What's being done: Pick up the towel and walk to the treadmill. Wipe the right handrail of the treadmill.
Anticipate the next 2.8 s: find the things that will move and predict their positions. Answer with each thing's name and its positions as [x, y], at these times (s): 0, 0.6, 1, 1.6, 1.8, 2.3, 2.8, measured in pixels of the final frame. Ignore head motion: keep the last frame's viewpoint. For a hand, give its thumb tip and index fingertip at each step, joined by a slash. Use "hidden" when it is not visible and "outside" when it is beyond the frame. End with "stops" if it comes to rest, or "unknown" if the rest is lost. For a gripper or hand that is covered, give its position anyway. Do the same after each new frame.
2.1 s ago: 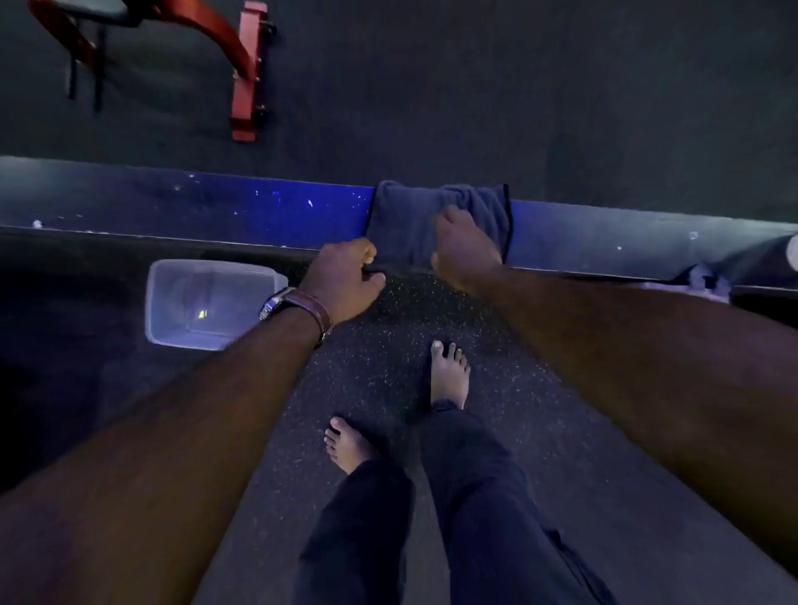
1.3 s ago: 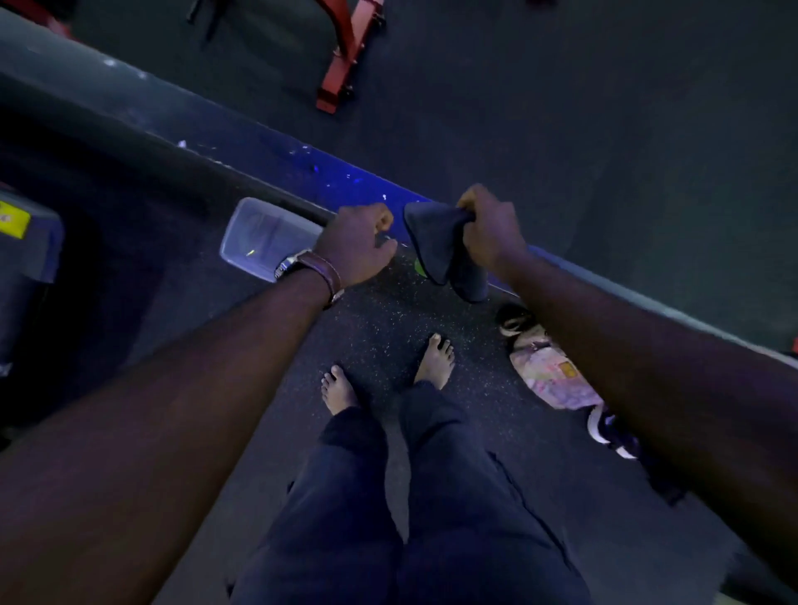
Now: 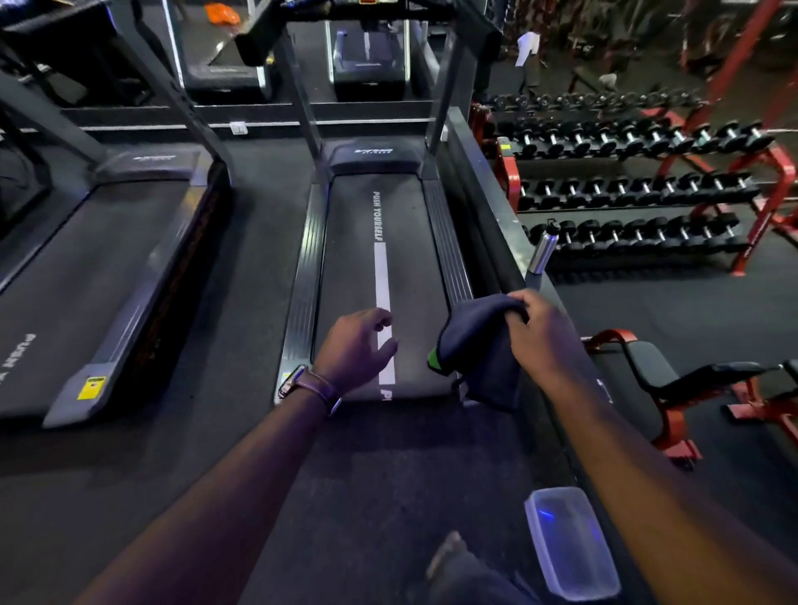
dark gray towel with green underside: [480, 346] [429, 178] [426, 126] [431, 27] [446, 19] outside [492, 23]
left hand: [394, 334]/[387, 320] [380, 174]/[377, 166] [379, 102]/[377, 101] outside outside [469, 2]/[477, 1] [470, 18]/[485, 16]
right hand: [510, 304]/[503, 293] [456, 161]/[440, 152] [426, 107]/[446, 104] [441, 8]/[455, 19] [458, 6]/[470, 9] outside [463, 33]/[475, 34]

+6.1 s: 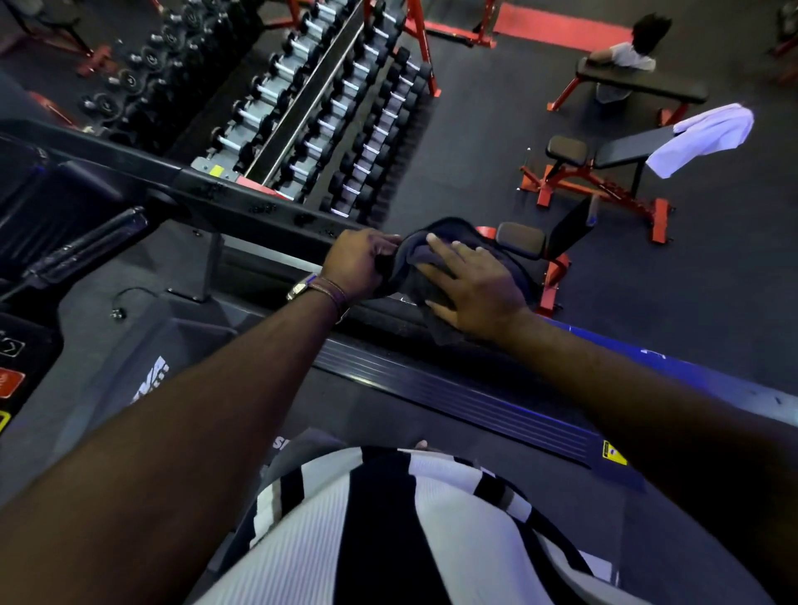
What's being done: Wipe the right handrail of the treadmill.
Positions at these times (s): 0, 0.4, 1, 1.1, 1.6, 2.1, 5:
dark gray towel with green underside: [443, 268] [462, 285] [453, 265] [454, 266] [465, 271] [472, 268] hidden
left hand: [390, 273]/[405, 260] [381, 269]/[406, 253] [385, 260]/[406, 249] [384, 261]/[406, 249] [376, 268]/[405, 254] [381, 264]/[406, 253] [333, 240]/[351, 224]
right hand: [429, 296]/[421, 259] [442, 255]/[438, 247] [474, 250]/[478, 262] [495, 252]/[490, 259] [478, 265]/[491, 271] [475, 269]/[491, 270] unknown

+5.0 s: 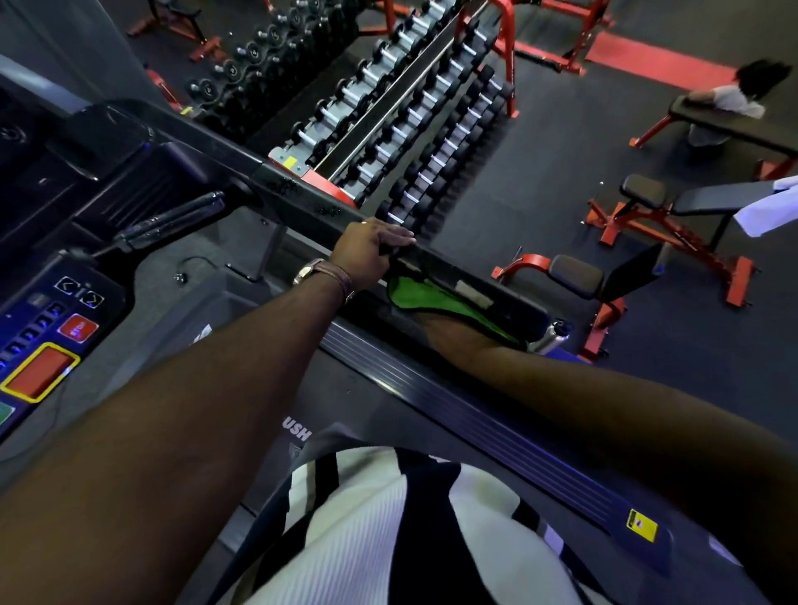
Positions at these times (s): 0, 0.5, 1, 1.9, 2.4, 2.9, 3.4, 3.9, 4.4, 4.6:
dark gray towel with green underside: hidden [433, 294] [444, 280] [388, 250] [401, 265] [400, 274] [362, 269] [385, 263] [362, 246] [376, 253]
left hand: [388, 252]/[409, 240] [360, 229]/[351, 208] [356, 228]/[354, 207] [330, 207]/[332, 197] [326, 210]/[332, 200] [327, 211]/[333, 198] [324, 210]/[330, 195] [323, 213]/[329, 195] [273, 189]/[275, 174] [273, 193]/[276, 176]

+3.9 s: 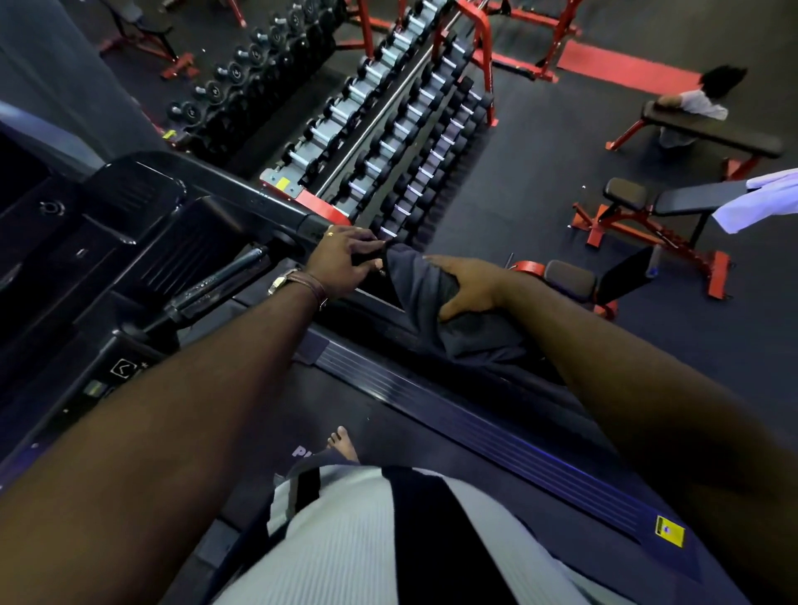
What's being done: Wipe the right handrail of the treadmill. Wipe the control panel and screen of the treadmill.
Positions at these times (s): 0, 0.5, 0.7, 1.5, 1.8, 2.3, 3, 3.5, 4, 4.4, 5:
dark gray towel with green underside: [446, 314] [420, 298] [432, 302] [392, 277] [389, 273] [409, 289] [369, 297] [385, 275] [363, 271] [392, 258] [377, 295]
left hand: [376, 265]/[379, 245] [325, 245]/[320, 226] [324, 248]/[322, 228] [314, 248]/[319, 225] [320, 250]/[322, 224] [318, 249]/[322, 223] [313, 251]/[320, 224] [315, 250]/[319, 225] [307, 251]/[319, 229] [297, 253]/[296, 224] [261, 265]/[258, 253]
right hand: [438, 319]/[424, 274] [395, 266]/[392, 252] [416, 269]/[424, 272] [389, 297]/[376, 256] [360, 316]/[353, 277] [381, 323]/[367, 295] [380, 294]/[350, 244] [360, 260]/[357, 264] [362, 286]/[359, 233] [357, 287]/[339, 246] [362, 286]/[319, 256]

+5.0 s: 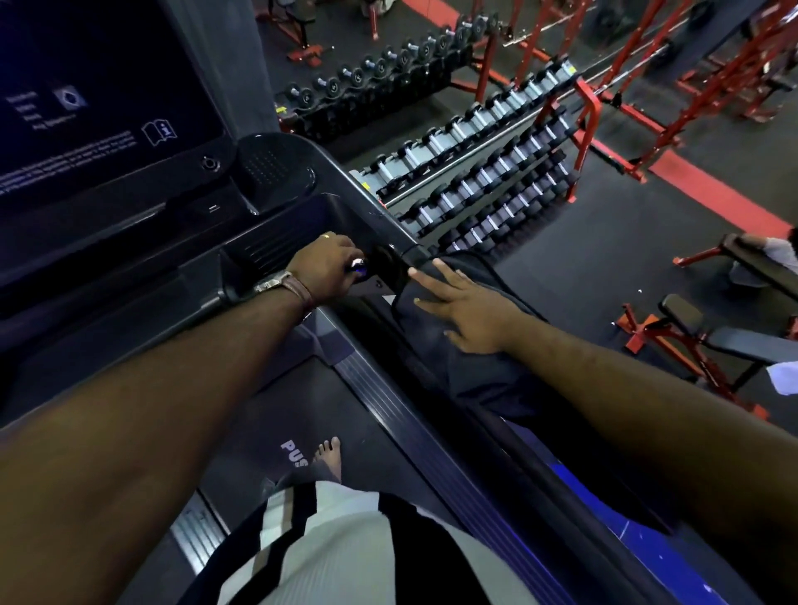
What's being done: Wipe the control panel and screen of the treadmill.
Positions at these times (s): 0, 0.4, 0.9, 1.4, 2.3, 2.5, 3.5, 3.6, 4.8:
dark gray towel with green underside: [455, 343] [457, 302] [431, 310] [414, 289] [420, 289] [411, 283] [411, 290] [415, 289] [368, 246]
left hand: [360, 274]/[360, 261] [359, 274]/[356, 263] [363, 273]/[359, 261] [362, 259]/[360, 256] [361, 258]/[358, 252] [361, 258]/[357, 251] [351, 249]/[347, 249] [346, 243]/[342, 242] [285, 213]/[289, 192]
right hand: [444, 329]/[414, 286] [423, 315]/[408, 275] [412, 273]/[428, 254] [398, 264]/[406, 230] [401, 249]/[402, 226] [387, 257]/[391, 212] [384, 253]/[369, 220] [389, 248]/[375, 215] [343, 204]/[331, 173]

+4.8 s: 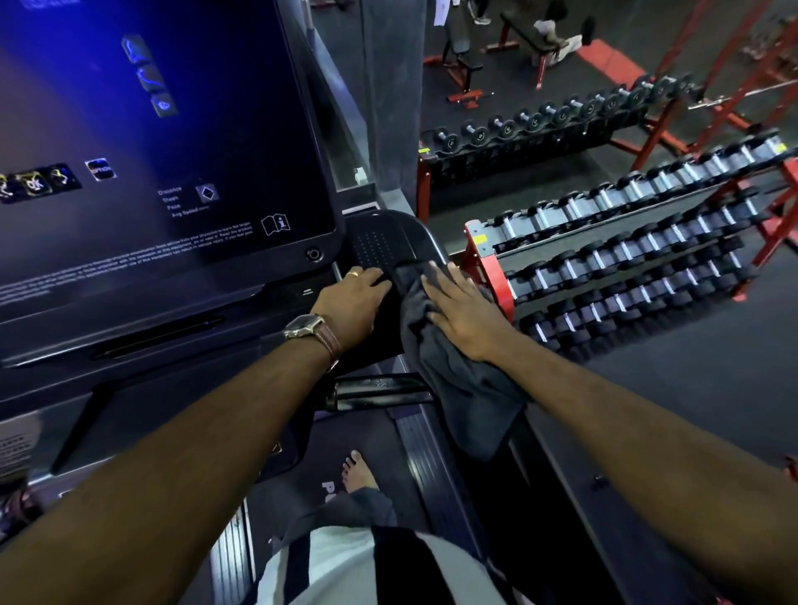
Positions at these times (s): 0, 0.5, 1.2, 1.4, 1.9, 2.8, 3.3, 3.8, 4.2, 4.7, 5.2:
dark gray towel with green underside: [451, 359] [459, 343] [421, 299] [415, 295] [414, 300] [409, 298] [402, 298] [407, 300] [404, 297] [401, 303] [413, 302]
left hand: [373, 306]/[385, 284] [350, 312]/[363, 302] [357, 307]/[357, 314] [355, 308]/[355, 317] [343, 315]/[345, 330] [340, 315]/[348, 326] [343, 319]/[347, 332] [367, 358]/[366, 326] [355, 378]/[335, 364] [360, 374]/[345, 350] [358, 375]/[340, 359]
right hand: [437, 307]/[434, 271] [437, 272]/[435, 241] [400, 263]/[395, 234] [371, 249]/[366, 217] [362, 269]/[343, 243] [358, 268]/[339, 242] [355, 264]/[334, 239] [372, 272]/[361, 240] [366, 263]/[363, 232] [351, 270]/[341, 242] [380, 285]/[366, 263]

